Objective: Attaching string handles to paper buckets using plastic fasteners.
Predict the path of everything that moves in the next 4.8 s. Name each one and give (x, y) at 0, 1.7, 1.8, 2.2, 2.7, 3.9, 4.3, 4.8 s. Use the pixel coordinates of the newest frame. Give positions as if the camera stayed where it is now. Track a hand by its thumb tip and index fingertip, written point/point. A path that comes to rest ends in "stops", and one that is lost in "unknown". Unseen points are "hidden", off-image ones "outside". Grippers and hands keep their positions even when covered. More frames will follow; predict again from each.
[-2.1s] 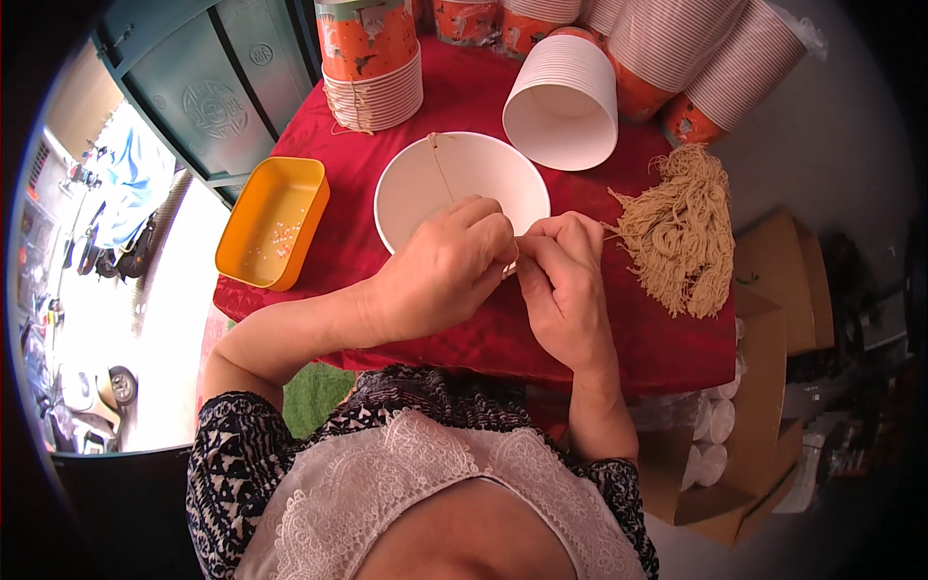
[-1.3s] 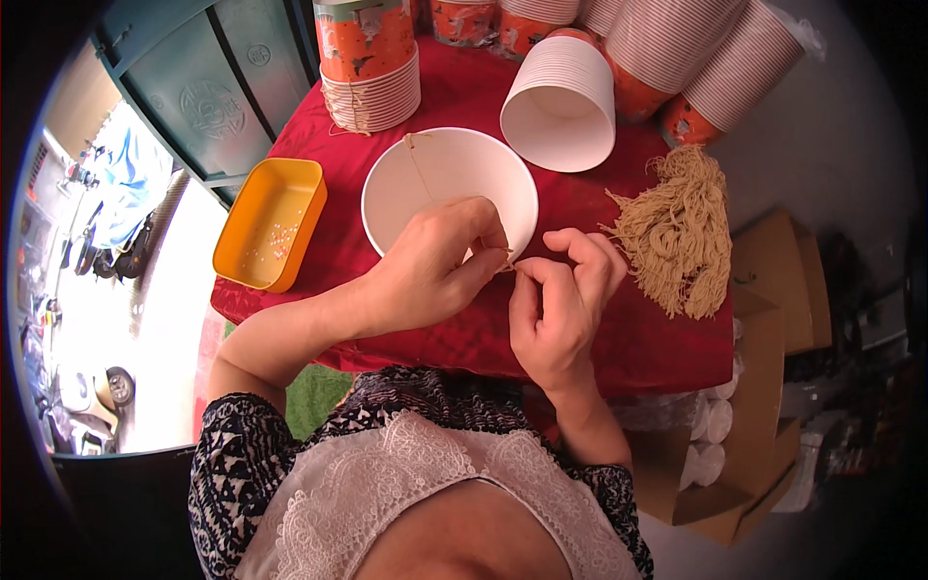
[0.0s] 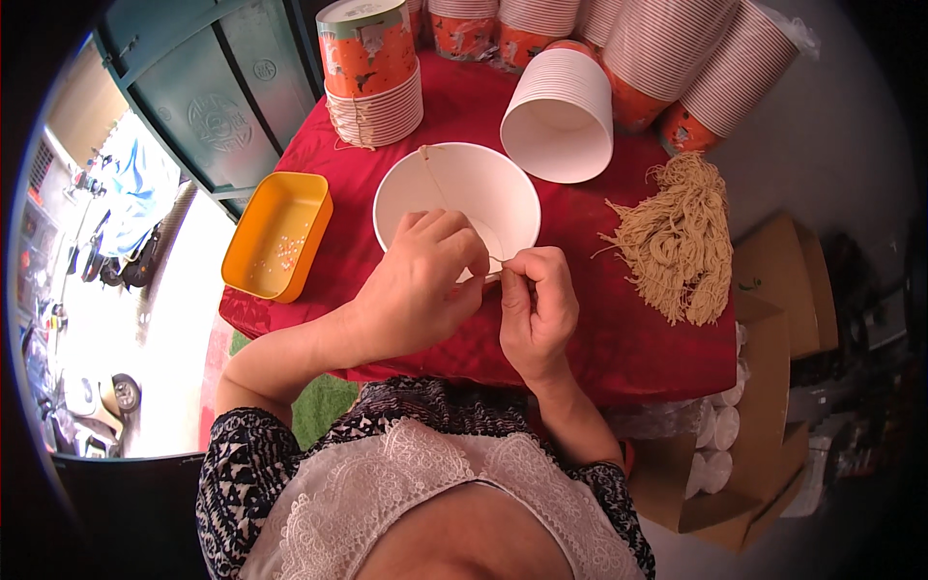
orange paper bucket: (457, 200) (456, 201) (456, 202) (464, 213) (462, 212) (276, 70) (295, 24) (364, 6)
tan string: (486, 257) (485, 232) (486, 233) (507, 245) (503, 237) hidden hidden hidden
left hand: (473, 283)/(472, 270) (484, 288)/(491, 278) (484, 288)/(490, 279) (467, 292)/(474, 289) (456, 294)/(463, 289) (216, 116)/(210, 114) (237, 38)/(237, 29) outside
right hand: (504, 266)/(511, 264) (504, 280)/(505, 279) (504, 279)/(506, 280) (526, 257)/(537, 258) (507, 277)/(516, 260) (452, 218)/(447, 185) (469, 222)/(466, 224) unknown

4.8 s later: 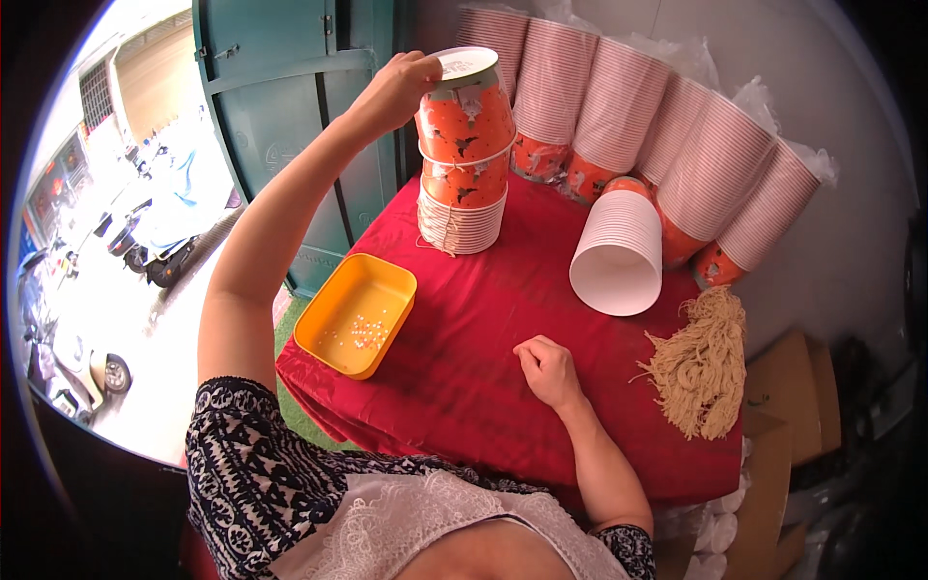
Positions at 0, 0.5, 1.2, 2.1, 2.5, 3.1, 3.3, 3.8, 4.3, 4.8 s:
orange paper bucket: (465, 113) (472, 135) (470, 153) stops
orange paper bucket: (615, 277) (615, 277) (615, 277) (615, 277) (615, 277) (615, 277) (615, 277) (611, 274) (615, 276) (606, 322)
left hand: (433, 82)/(434, 78) (452, 109)/(458, 107) (455, 124)/(462, 120) (455, 131)/(461, 126) (457, 130)/(455, 130) (471, 161)/(474, 148) (530, 242)/(519, 238) (574, 263)/(563, 260) (569, 258)/(566, 258) (558, 296)/(565, 279)

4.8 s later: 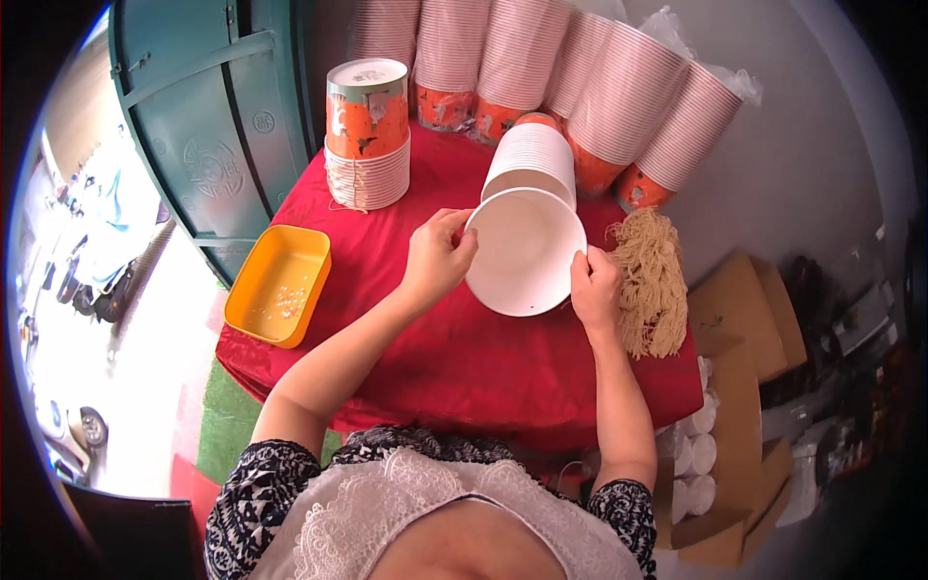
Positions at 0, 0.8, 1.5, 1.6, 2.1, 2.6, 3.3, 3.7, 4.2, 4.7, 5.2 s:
orange paper bucket: (525, 251) (464, 296) (466, 299) (468, 295) (506, 281) (509, 284) (428, 277) stops
tan string: hidden hidden hidden hidden hidden hidden hidden hidden (565, 300) (574, 321) (554, 343)
left hand: (470, 231)/(476, 214) (465, 361)/(470, 260) (467, 359)/(468, 342) (468, 359)/(468, 344) (469, 350)/(463, 341) (455, 347)/(453, 346) (262, 281)/(258, 284) (266, 272)/(255, 280) (300, 256)/(294, 262) (481, 395)/(475, 385) (470, 373)/(466, 375)
right hand: (578, 253)/(578, 261) (524, 265)/(528, 256) (500, 350)/(492, 333) (497, 350)/(491, 335) (468, 355)/(482, 348) (466, 350)/(471, 344) (497, 331)/(506, 312) (582, 301)/(580, 294) (571, 301)/(571, 302) (518, 353)/(526, 355) (477, 383)/(487, 382)

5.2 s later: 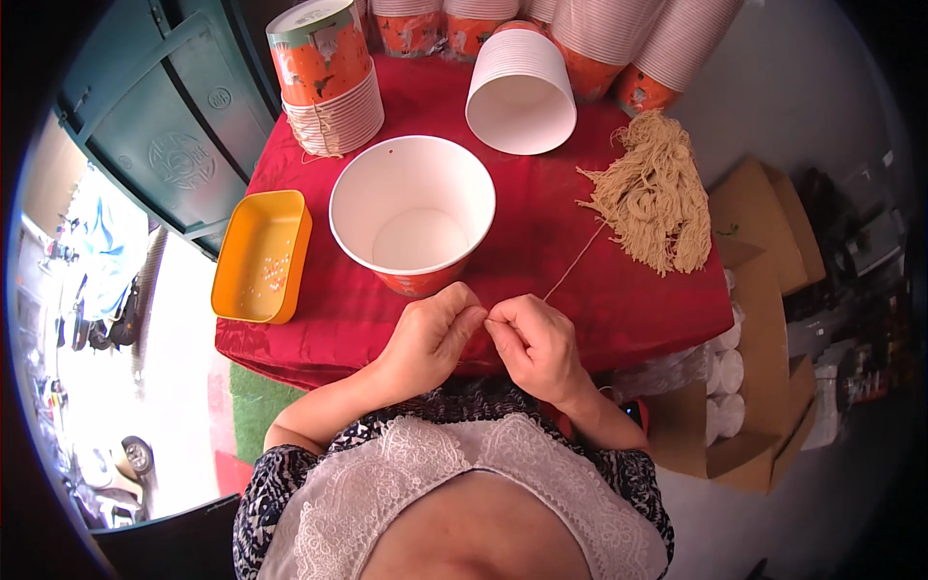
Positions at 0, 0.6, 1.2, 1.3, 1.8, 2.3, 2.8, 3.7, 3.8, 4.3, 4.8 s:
orange paper bucket: (413, 213) (413, 213) (413, 213) (413, 213) (414, 204) (432, 192) stops
tan string: (570, 268) (555, 266) (547, 258) (547, 257) (547, 256) (578, 238) (577, 241) (510, 198) (504, 195) (507, 201) (501, 194)
left hand: (479, 315)/(474, 317) (390, 290)/(389, 291) (379, 279)/(377, 279) (381, 271)/(382, 263) (434, 263)/(437, 263) (462, 221)/(454, 219) (489, 226)/(486, 233) (495, 220)/(492, 225) (494, 221)/(490, 226) (492, 217)/(485, 215) (487, 224)/(487, 215)
right hand: (488, 325)/(499, 324) (461, 303)/(476, 313) (451, 285)/(465, 297) (450, 282)/(464, 295) (448, 276)/(458, 283) (498, 237)/(506, 239) (491, 243)/(495, 241) (521, 217)/(519, 205) (512, 219)/(513, 204) (509, 228)/(516, 227) (508, 207)/(500, 193)

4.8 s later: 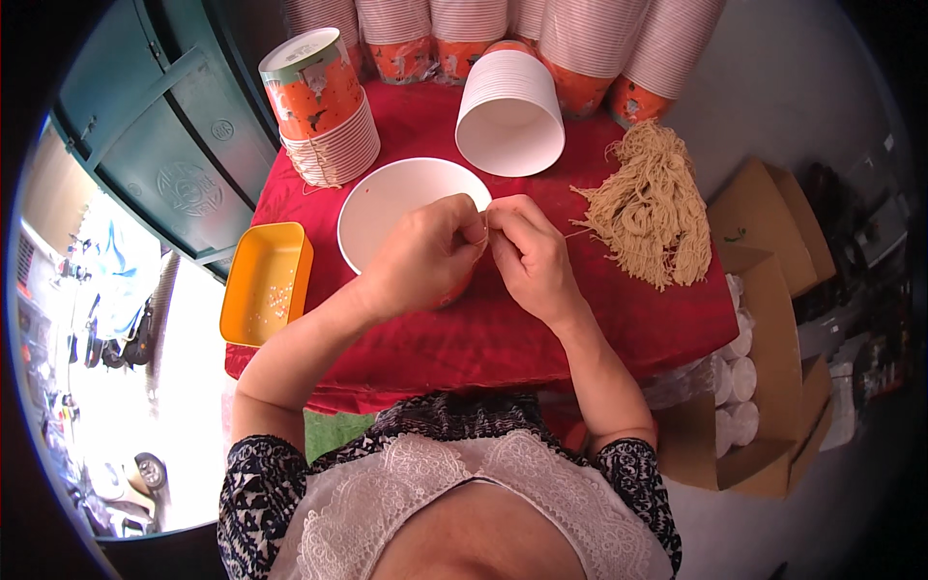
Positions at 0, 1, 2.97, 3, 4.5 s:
orange paper bucket: (415, 226) (415, 226) (415, 226) (415, 226) (439, 228)
tan string: (487, 220) (491, 215) (565, 253) (566, 253) (553, 248)
left hand: (475, 250)/(473, 242) (468, 237)/(462, 230) (462, 234)/(466, 227) (461, 235)/(466, 227) (357, 198)/(401, 180)
right hand: (495, 233)/(485, 220) (489, 248)/(494, 242) (482, 245)/(473, 247) (483, 244)/(472, 247) (562, 229)/(559, 239)

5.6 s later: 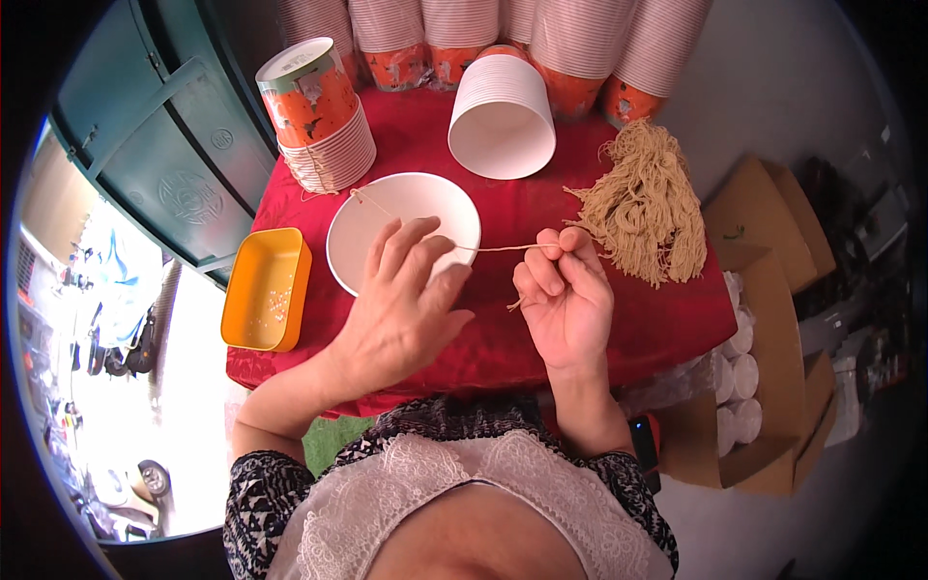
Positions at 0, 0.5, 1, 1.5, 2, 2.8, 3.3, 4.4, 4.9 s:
tan string: (493, 249) (497, 245) (481, 250) (468, 238) (457, 244) (458, 244) (451, 238) (403, 211) (432, 231)
left hand: (457, 312)/(462, 274) (490, 310)/(483, 306) (481, 281)/(479, 275) (434, 243)/(438, 237) (426, 254)/(417, 254) (439, 287)/(456, 272) (427, 278)/(423, 277) (461, 269)/(462, 264) (464, 270)/(458, 269)
right hand: (564, 250)/(569, 244) (555, 252)/(561, 242) (497, 279)/(495, 275) (492, 280)/(496, 290) (470, 303)/(486, 312) (461, 293)/(472, 298) (472, 289)/(477, 279) (459, 241)/(432, 223) (481, 262)/(481, 251)

